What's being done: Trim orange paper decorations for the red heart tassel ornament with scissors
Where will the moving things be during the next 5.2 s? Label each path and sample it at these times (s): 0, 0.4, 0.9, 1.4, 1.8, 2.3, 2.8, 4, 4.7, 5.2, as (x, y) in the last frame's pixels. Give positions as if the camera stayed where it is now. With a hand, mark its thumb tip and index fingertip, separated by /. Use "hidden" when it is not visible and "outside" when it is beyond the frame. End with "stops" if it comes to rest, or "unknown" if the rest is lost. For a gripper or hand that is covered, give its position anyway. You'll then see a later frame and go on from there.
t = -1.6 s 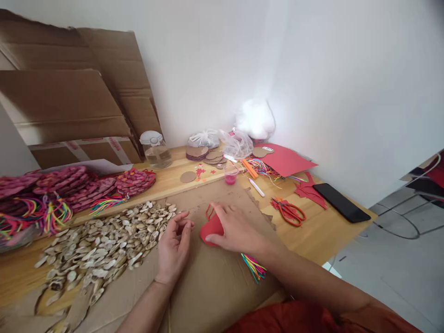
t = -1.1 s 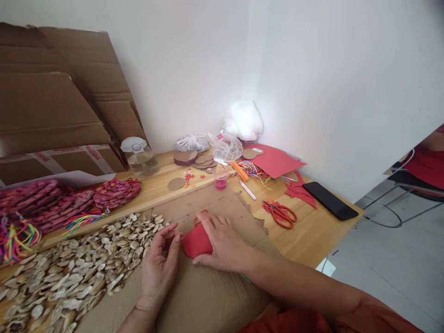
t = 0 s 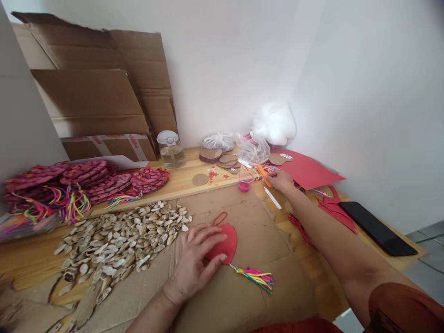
orange paper strip: (264, 175) (263, 172) (270, 162) (227, 233) (218, 241) (208, 230) (203, 233) (204, 232) (206, 227) (205, 227)
left hand: (222, 256)/(226, 238) (221, 251)/(223, 251) (224, 259)/(224, 240) (217, 248)/(217, 235) (204, 237)/(211, 230) (201, 231)/(202, 225) stops
right hand: (267, 176)/(269, 177) (264, 175)/(268, 178) (273, 167)/(274, 168) (237, 231)/(243, 234) (231, 236)/(236, 240) (223, 216)/(221, 222) (221, 191)/(216, 185) (215, 192)/(212, 183) (209, 165)/(211, 165) unknown

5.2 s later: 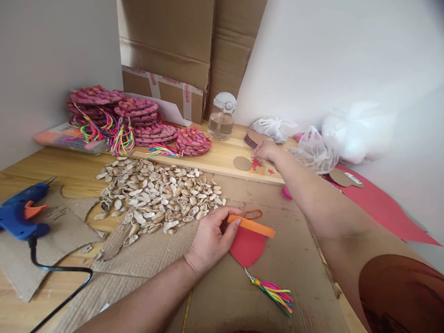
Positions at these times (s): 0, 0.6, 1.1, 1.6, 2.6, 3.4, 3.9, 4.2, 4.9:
orange paper strip: (252, 226) (251, 224) (256, 221) (261, 238) (261, 241) (261, 239) (262, 244) (265, 247) (269, 255)
tiny white paper cutout: hidden hidden (248, 226) (250, 238) (249, 238) (246, 235) (248, 240) (251, 241) (255, 243)
left hand: (237, 221)/(241, 215) (237, 219)/(240, 214) (239, 219)/(242, 210) (252, 236)/(253, 220) (255, 244)/(254, 221) (252, 239)/(245, 214) (255, 244)/(247, 215) (257, 251)/(253, 219) (257, 251)/(254, 228)

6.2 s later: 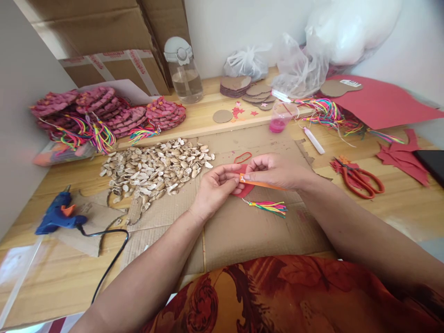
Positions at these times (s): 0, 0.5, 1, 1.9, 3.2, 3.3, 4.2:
left hand: (243, 180)/(242, 167) (244, 182)/(242, 169) (239, 182)/(239, 169) (233, 168)/(238, 173) (238, 172)/(243, 181) (240, 175)/(244, 182) (242, 185)/(239, 189)
right hand: (243, 176)/(248, 180) (241, 178)/(247, 182) (242, 183)/(245, 190) (243, 179)/(248, 186) (245, 182)/(252, 188) (245, 183)/(251, 189) (246, 175)/(246, 182)

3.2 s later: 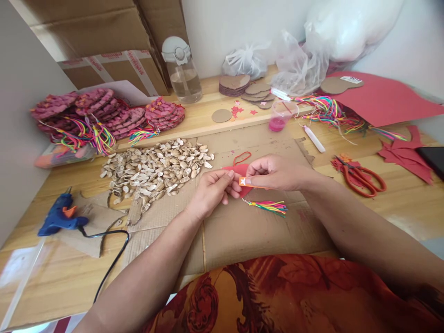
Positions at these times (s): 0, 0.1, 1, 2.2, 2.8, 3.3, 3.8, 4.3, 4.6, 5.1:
orange paper strip: (254, 185) (254, 185) (262, 184) (253, 187) (255, 184) (250, 174) (247, 148) (248, 152) (253, 155) (257, 154)
tiny white paper cutout: (243, 181) (242, 181) (241, 184) (243, 187) (240, 183) (237, 176) (225, 162) (227, 165) (230, 166) (234, 165)
left hand: (237, 172)/(243, 181) (239, 175)/(243, 182) (241, 185)/(238, 189) (244, 186)/(244, 190) (241, 183)/(238, 188) (238, 176)/(235, 181) (226, 162)/(225, 167) (230, 165)/(228, 170) (230, 166)/(229, 171) (236, 170)/(234, 174)
right hand: (244, 182)/(252, 188) (244, 183)/(251, 189) (245, 175)/(246, 182) (244, 186)/(250, 190) (247, 178)/(247, 185) (255, 171)/(260, 176) (249, 155)/(248, 161) (246, 153)/(249, 160) (242, 158)/(244, 162) (237, 169)/(235, 170)

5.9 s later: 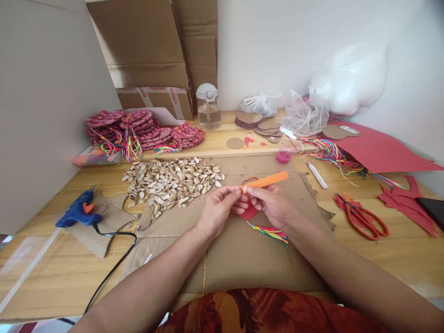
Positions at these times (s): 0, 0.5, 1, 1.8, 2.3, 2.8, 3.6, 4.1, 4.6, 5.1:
red-handled scissors: (364, 219) (364, 219) (364, 219) (364, 219) (364, 219) (364, 219) (364, 219) (364, 219) (359, 214) (378, 217)
left hand: (242, 190)/(244, 192) (244, 192)/(243, 193) (243, 191)/(241, 195) (243, 191)/(242, 194) (242, 191)/(240, 194) (244, 193)/(242, 193) (243, 193)/(239, 193) (240, 192)/(233, 190) stops
right hand: (248, 188)/(248, 193) (246, 189)/(246, 194) (244, 190)/(244, 195) (244, 189)/(246, 195) (244, 191)/(243, 194) (244, 190)/(245, 195) (243, 191)/(244, 191) (253, 184)/(253, 187) (363, 221)/(369, 223) (384, 225)/(391, 229)

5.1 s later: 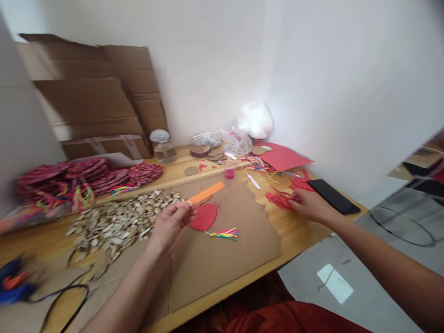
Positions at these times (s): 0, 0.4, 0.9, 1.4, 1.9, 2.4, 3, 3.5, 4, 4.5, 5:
orange paper strip: (206, 193) (210, 192) (211, 182) (211, 187) (215, 191) (214, 192) (215, 192) (215, 193) (216, 192) stops
tiny white paper cutout: (190, 203) (193, 203) (198, 195) (199, 199) (203, 202) (202, 203) (203, 204) (203, 204) (204, 204) stops
red-handled scissors: (289, 198) (281, 198) (222, 220) (224, 222) (223, 222) (225, 225) (224, 224) (224, 224) (224, 223) (225, 222) (227, 212)
left hand: (188, 205)/(188, 206) (193, 203)/(193, 208) (198, 194)/(199, 198) (200, 197)/(200, 204) (204, 201)/(203, 206) (204, 201)/(203, 207) (204, 202)/(203, 207) (204, 202)/(204, 207) (204, 202)/(205, 207) (208, 202)/(207, 208) (208, 201)/(210, 204)
right hand: (288, 201)/(292, 203) (275, 201)/(278, 206) (214, 227)/(222, 225) (216, 228)/(221, 226) (212, 225)/(218, 227) (214, 227)/(220, 229) (213, 226)/(220, 229) (213, 225)/(222, 229) (214, 223)/(221, 229) (214, 217)/(224, 226) (216, 212)/(223, 220)

